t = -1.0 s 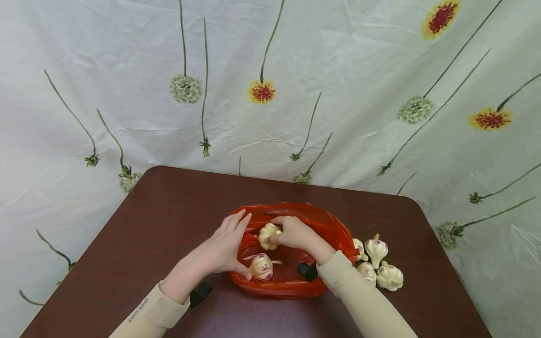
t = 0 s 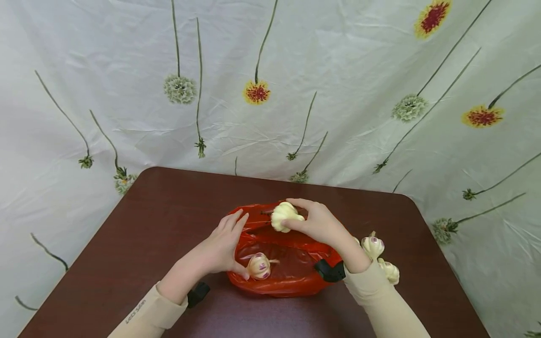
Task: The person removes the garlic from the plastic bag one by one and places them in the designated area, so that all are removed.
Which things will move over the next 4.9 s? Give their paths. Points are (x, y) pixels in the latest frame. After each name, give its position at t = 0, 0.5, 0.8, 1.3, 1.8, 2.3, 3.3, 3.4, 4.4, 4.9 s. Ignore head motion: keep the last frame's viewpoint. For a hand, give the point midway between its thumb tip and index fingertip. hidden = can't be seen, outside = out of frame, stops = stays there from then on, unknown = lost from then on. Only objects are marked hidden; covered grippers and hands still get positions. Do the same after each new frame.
cream garlic bulb: (285, 217) (319, 209) (350, 217) (376, 249) (366, 282) (359, 295) (356, 298) stops
right hand: (273, 211) (310, 203) (341, 209) (366, 243) (355, 274) (348, 285) (357, 285) (361, 280) (297, 222) (265, 211)

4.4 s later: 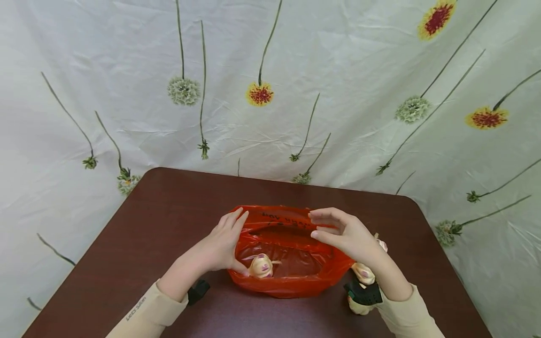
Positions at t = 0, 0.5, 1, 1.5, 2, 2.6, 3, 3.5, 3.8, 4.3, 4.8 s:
purple-streaked garlic bulb: (262, 267) (262, 267) (262, 267) (262, 267) (262, 266) (274, 249) (294, 230) (347, 230) (371, 245) (391, 277) (389, 296)
right hand: (301, 224) (268, 212) (253, 242) (249, 263) (249, 264) (262, 247) (285, 228) (336, 225) (360, 240) (381, 273) (381, 291)

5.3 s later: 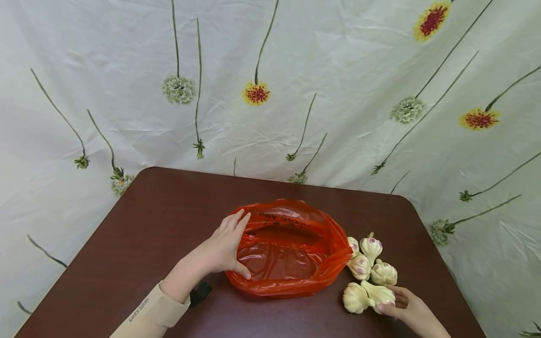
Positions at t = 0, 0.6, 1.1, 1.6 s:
right hand: (372, 293) (373, 286) (361, 263) (337, 238)

